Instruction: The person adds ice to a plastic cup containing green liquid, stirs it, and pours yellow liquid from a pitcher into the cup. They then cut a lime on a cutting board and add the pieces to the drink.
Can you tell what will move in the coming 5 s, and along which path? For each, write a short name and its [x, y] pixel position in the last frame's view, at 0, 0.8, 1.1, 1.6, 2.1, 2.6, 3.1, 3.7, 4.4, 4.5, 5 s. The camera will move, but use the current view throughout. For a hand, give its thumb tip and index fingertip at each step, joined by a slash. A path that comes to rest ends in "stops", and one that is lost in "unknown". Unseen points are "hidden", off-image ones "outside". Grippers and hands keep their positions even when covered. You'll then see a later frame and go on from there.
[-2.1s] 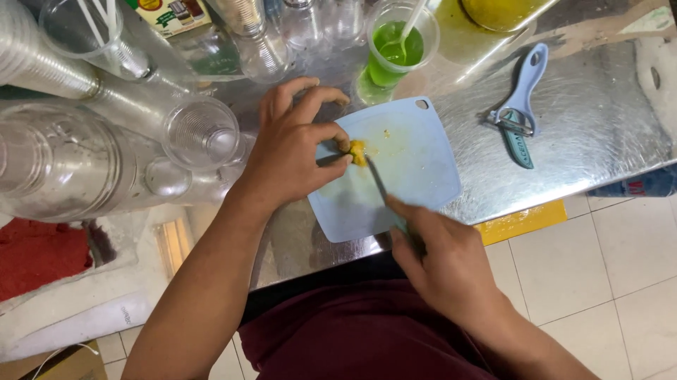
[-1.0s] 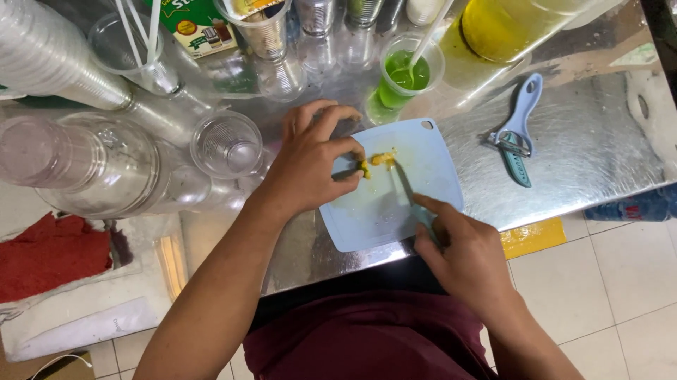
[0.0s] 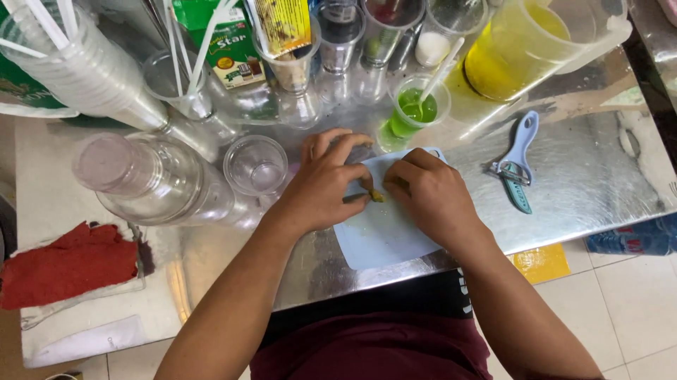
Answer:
small knife with teal handle: [427, 204] [439, 213] [439, 213] [439, 213] [439, 213] [439, 213] [439, 213] [439, 213] [438, 208] stops
left hand: [365, 200]/[362, 186] [366, 198]/[366, 184] [365, 198]/[366, 184] [366, 200]/[366, 183] [366, 200]/[367, 181] [366, 200]/[367, 182] [371, 203]/[370, 194] [372, 200]/[369, 194] [375, 206]/[373, 199] [375, 206]/[371, 200] [377, 197]/[381, 187]
right hand: [394, 183]/[391, 179] [433, 102]/[439, 89] [423, 83]/[423, 81] [416, 92]/[417, 85] [421, 95]/[416, 89] [429, 99]/[426, 92] [438, 93]/[438, 91] [389, 204]/[390, 191] [386, 202]/[390, 198] [388, 199]/[391, 199] [428, 207]/[434, 188]

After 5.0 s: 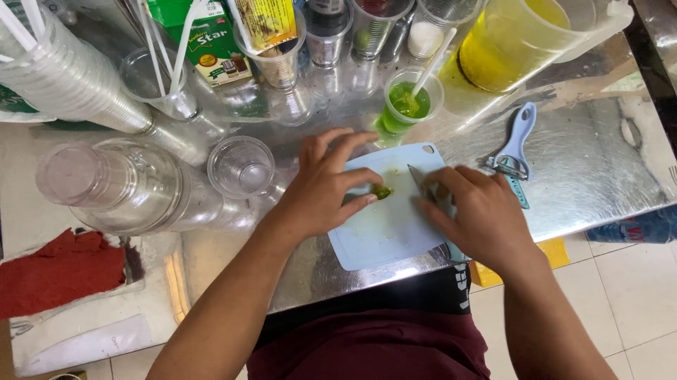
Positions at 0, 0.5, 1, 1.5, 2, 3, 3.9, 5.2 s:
red cloth: [61, 273] [61, 273] [61, 273] [69, 270] [88, 248] [74, 304] [56, 269] [87, 248]
left hand: [371, 195]/[374, 185] [376, 196]/[374, 191] [362, 276]/[366, 235] [64, 299]/[36, 267] [84, 275]/[67, 256] [17, 375]/outside outside [370, 256]/[364, 224]
right hand: [423, 204]/[429, 184] [425, 210]/[426, 190] [383, 227]/[379, 205] [126, 282]/[61, 264] [113, 250]/[94, 246] [33, 323]/[19, 306] [229, 339]/[214, 295] [500, 211]/[517, 186]

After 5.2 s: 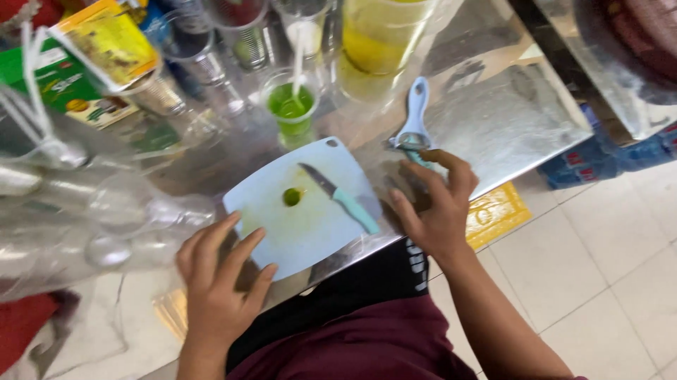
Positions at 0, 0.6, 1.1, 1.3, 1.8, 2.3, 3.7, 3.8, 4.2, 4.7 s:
left hand: [276, 264]/[263, 233] [282, 292]/[272, 252] [298, 303]/[288, 264] [308, 298]/[297, 259] [432, 276]/[426, 224] outside outside outside outside outside
right hand: [395, 190]/[406, 162] [393, 193]/[396, 170] [389, 195]/[396, 164] [386, 198]/[390, 165] [466, 184]/[483, 157] outside outside outside outside outside

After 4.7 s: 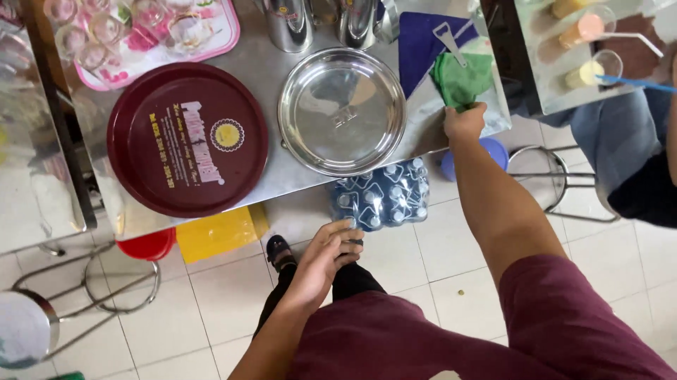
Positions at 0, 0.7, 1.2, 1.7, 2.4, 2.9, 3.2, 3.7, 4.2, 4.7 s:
green cloth: [462, 77] [440, 126] [202, 258] [63, 337] outside outside outside outside outside [36, 198]
left hand: [336, 235]/[348, 221] [341, 215]/[342, 191] [199, 252]/[201, 238] [33, 351]/[59, 339] outside outside outside outside outside outside
right hand: [450, 109]/[467, 106] [457, 133]/[467, 144] [216, 253]/[224, 213] [89, 321]/[98, 328] outside outside outside outside outside [14, 221]/[4, 206]

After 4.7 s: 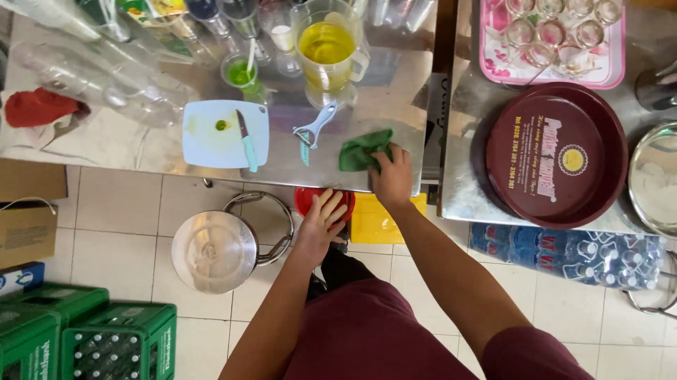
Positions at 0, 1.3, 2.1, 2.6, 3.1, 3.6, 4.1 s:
small knife with teal handle: [246, 139] [246, 139] [246, 139] [246, 139] [252, 140] [241, 157] [231, 146]
green cloth: [365, 151] [468, 157] stops
left hand: [314, 194]/[332, 188] [206, 206]/[259, 187] [99, 196]/[134, 187] [197, 138]/[194, 128] [218, 128]/[220, 124] stops
right hand: [372, 169]/[374, 153] [314, 189]/[302, 179] [267, 183]/[270, 175] [241, 159]/[254, 153] [252, 153]/[262, 148] [237, 169]/[241, 154] [228, 158]/[230, 141]

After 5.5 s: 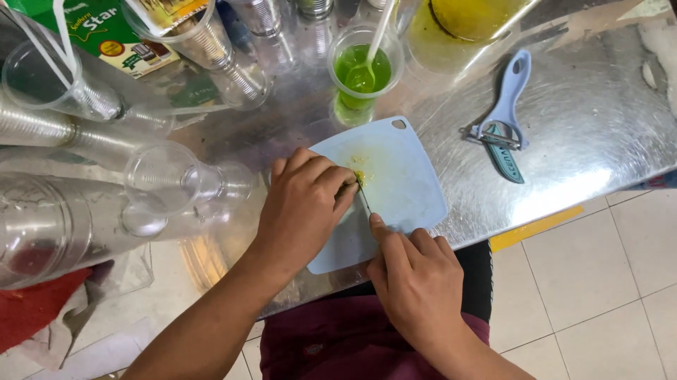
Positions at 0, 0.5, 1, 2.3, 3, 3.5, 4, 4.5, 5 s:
small knife with teal handle: [373, 218] [377, 220] [368, 205] [369, 220] [361, 204] [364, 206] [383, 232] [360, 205] [355, 199]
left hand: [354, 184]/[347, 186] [354, 185]/[349, 183] [351, 183]/[346, 183] [351, 183]/[344, 184] [348, 179]/[339, 182] [345, 184]/[341, 180] [346, 183]/[339, 181] [345, 179]/[336, 180] [339, 178]/[335, 178]
right hand: [388, 244]/[374, 221] [392, 242]/[380, 220] [384, 233]/[372, 207] [381, 242]/[371, 217] [378, 232]/[364, 203] [379, 237]/[369, 207] [397, 258]/[386, 232] [374, 236]/[363, 206] [374, 235]/[362, 204]

